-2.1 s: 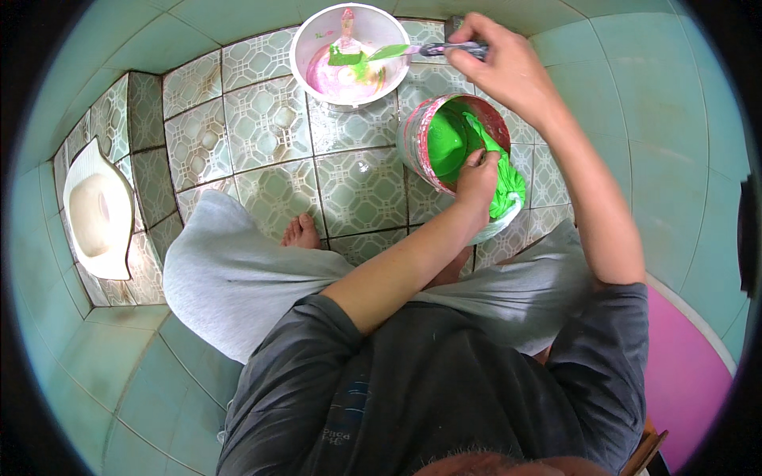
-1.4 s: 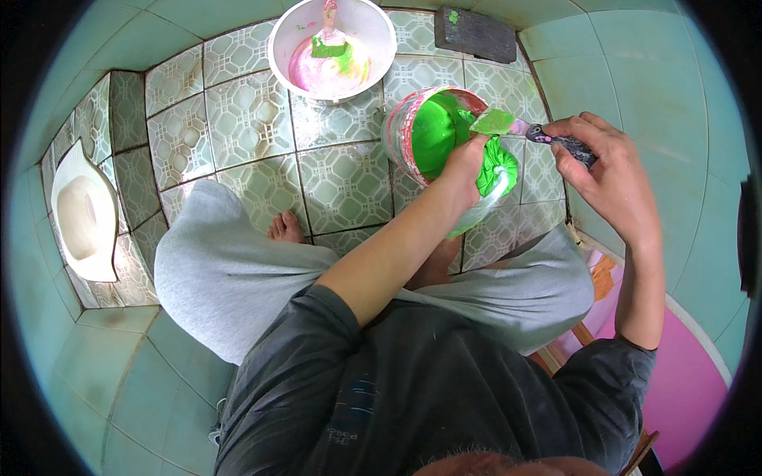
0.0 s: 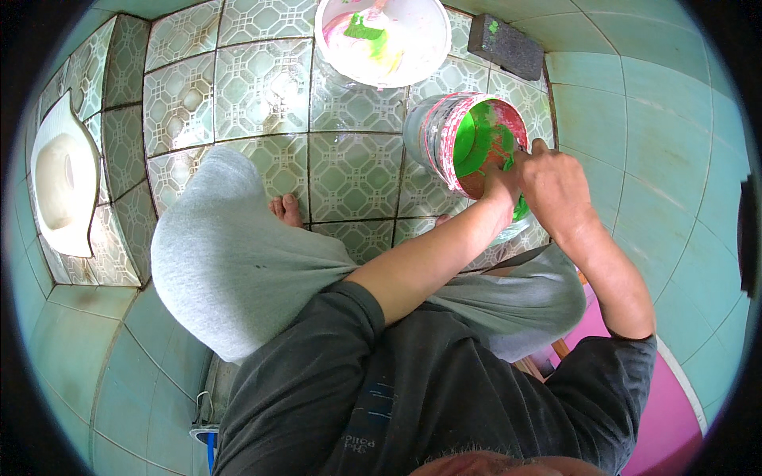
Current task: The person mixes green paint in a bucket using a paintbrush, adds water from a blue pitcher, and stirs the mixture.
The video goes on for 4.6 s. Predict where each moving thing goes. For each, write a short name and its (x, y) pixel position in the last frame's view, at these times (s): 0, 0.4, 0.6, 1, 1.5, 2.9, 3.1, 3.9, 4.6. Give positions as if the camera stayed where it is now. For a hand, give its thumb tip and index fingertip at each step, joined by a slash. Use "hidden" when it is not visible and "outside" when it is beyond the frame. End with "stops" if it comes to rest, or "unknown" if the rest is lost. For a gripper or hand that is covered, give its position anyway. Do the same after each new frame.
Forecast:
putty knife with dark handle: (517, 152) (532, 142) (531, 144) (526, 144) (516, 154) (526, 139) (528, 136) (529, 132) (549, 143)
plastic bag coated in green paint: (517, 207) (524, 189) (524, 188) (526, 187) (522, 201) (527, 193) (526, 193) (519, 192) (479, 173)
left hand: (521, 158)/(524, 158) (514, 156)/(517, 157) (514, 155)/(519, 158) (515, 154)/(517, 157) (528, 160)/(525, 157) (517, 160)/(514, 163) (516, 161)/(513, 165) (510, 165)/(508, 169) (499, 171)/(487, 165)
right hand: (533, 173)/(530, 168) (562, 163)/(555, 154) (560, 163)/(555, 153) (545, 158)/(549, 151) (530, 162)/(530, 155) (554, 153)/(539, 139) (557, 151)/(542, 133) (562, 143)/(547, 127) (573, 165)/(566, 143)

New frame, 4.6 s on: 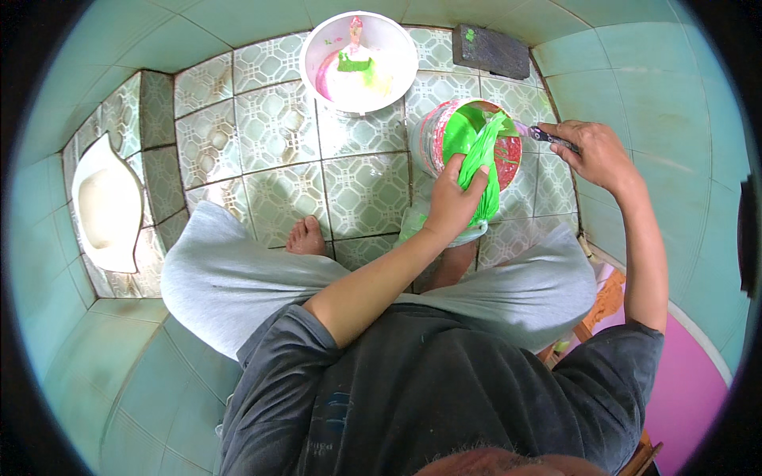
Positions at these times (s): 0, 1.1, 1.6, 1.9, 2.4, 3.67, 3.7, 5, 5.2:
putty knife with dark handle: (531, 132) (522, 152) (519, 152) (518, 154) (513, 147) (509, 158) (509, 158) (504, 147) (502, 149)
plastic bag coated in green paint: (477, 176) (364, 75) (368, 71) (373, 63) stops
left hand: (485, 169)/(477, 165) (360, 59)/(352, 47) (351, 74)/(345, 58) (352, 68)/(342, 63) (355, 59)/(341, 58) (369, 44)/(367, 39) (369, 42)/(367, 37) (98, 267)/(98, 254) (148, 364)/(148, 362)
right hand: (559, 148)/(548, 128) (548, 172)/(540, 151) (546, 173)/(537, 151) (544, 174)/(535, 152) (538, 165)/(528, 145) (535, 176)/(525, 152) (535, 176)/(525, 153) (524, 159)/(519, 141) (521, 156)/(518, 140)

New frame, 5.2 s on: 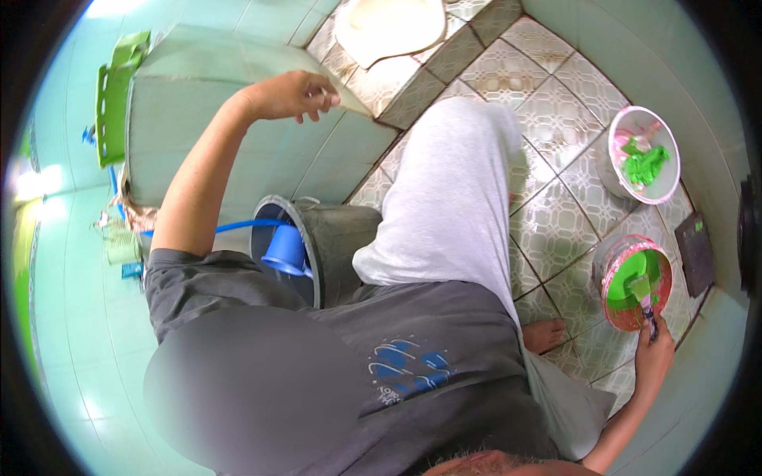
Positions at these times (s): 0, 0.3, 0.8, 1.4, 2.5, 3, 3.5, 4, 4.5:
putty knife with dark handle: (646, 306) (644, 307) (641, 309) (638, 311) (640, 313) (645, 316) (645, 325) (648, 331) (641, 327)
blue plastic water dipper: (286, 250) (286, 250) (286, 250) (286, 250) (246, 272) (266, 87) (499, 82) (535, 109) (533, 111)
left hand: (335, 98)/(329, 100) (302, 139)/(301, 159) (266, 173)/(264, 174) (253, 258)/(253, 225) (230, 254)/(248, 220) (226, 74)/(251, 28) (477, 68)/(473, 66) (508, 97)/(502, 84) (544, 122)/(546, 122)
right hand: (650, 323)/(657, 314) (649, 325)/(656, 314) (647, 327)/(654, 315) (643, 326)/(649, 316) (645, 332)/(652, 320) (648, 335)/(655, 324) (647, 347)/(654, 336) (647, 356)/(654, 347) (640, 356)/(647, 349)

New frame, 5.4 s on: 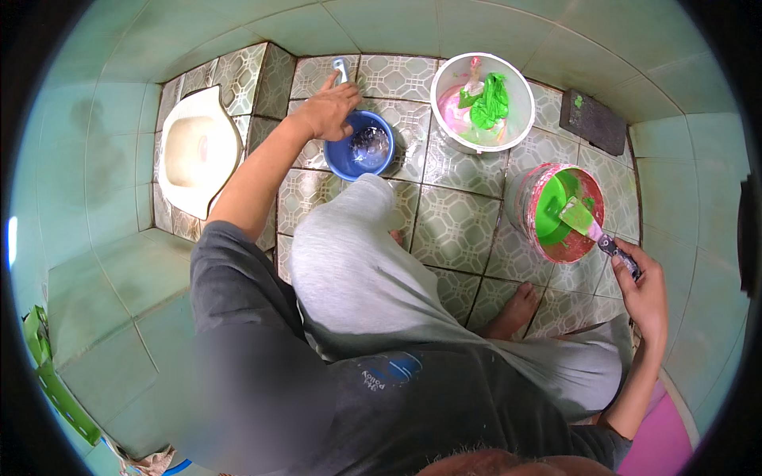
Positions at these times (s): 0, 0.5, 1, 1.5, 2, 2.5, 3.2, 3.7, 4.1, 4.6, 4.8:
putty knife with dark handle: (600, 237) (610, 239) (607, 234) (600, 229) (595, 226) (591, 224) (583, 207) (557, 220) (550, 200) (566, 195) (546, 204)
blue plastic water dipper: (360, 144) (358, 152) (561, 104) (604, 153) (613, 160) (619, 163) (619, 112) outside (361, 4) (317, 22) (322, 20)
left hand: (347, 123)/(357, 104) (334, 151)/(314, 139) (517, 144)/(490, 126) (565, 182)/(546, 158) (569, 191)/(552, 163) (572, 195)/(555, 166) (596, 155)/(565, 159) (388, 25)/(393, 44) (320, 11)/(330, 24) (279, 19)/(293, 22) (282, 18)/(295, 22)
right hand: (617, 260)/(617, 246) (626, 260)/(626, 246) (616, 251)/(616, 239) (608, 244)/(610, 230) (604, 243)/(604, 228) (600, 240)/(600, 226) (588, 228)/(589, 223) (562, 230)/(566, 225) (553, 210)/(557, 205) (568, 209)/(574, 205) (550, 217)/(551, 207)

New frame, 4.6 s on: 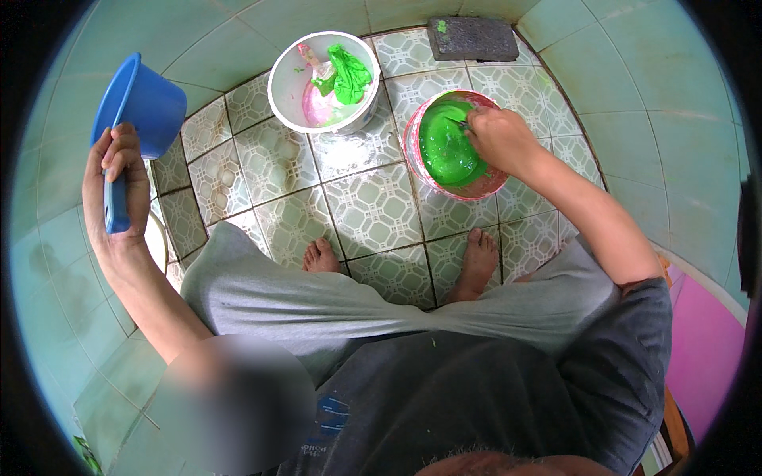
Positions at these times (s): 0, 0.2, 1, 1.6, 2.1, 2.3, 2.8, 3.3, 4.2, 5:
putty knife with dark handle: (463, 124) (445, 144) (469, 155) (449, 143) (468, 125) (474, 133) (448, 158) (453, 125) (475, 135) (451, 132)
blue plastic water dipper: (141, 109) (144, 105) (146, 108) (146, 102) (149, 101) (150, 103) (148, 100) (148, 102) (148, 96) (147, 95)
left hand: (109, 131)/(116, 128) (111, 128)/(119, 126) (109, 130)/(136, 115) (109, 129)/(136, 113) (111, 125)/(136, 111) stops
right hand: (472, 137)/(478, 130) (454, 155)/(453, 144) (479, 158)/(484, 151) (459, 153)/(458, 141) (484, 132)/(483, 128) (483, 141)/(487, 135) (461, 164)/(462, 155) (460, 136)/(466, 127) (481, 146)/(487, 139) (460, 142)/(464, 132)

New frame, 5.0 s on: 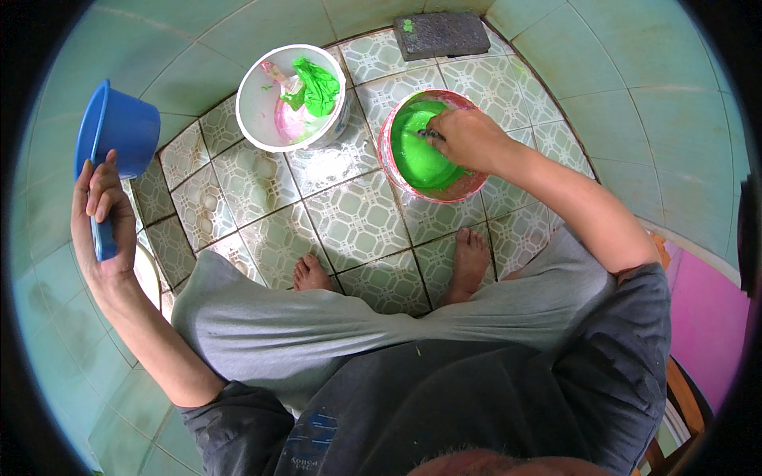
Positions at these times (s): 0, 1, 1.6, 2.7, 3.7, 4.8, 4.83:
putty knife with dark handle: (426, 133) (445, 126) (428, 164) (431, 172) (422, 168) stops
right hand: (436, 143)/(439, 133) (454, 136)/(459, 131) (438, 168)/(441, 159) (442, 176)/(448, 168) (432, 171)/(433, 161) (439, 171)/(439, 160) (440, 169)/(439, 157)

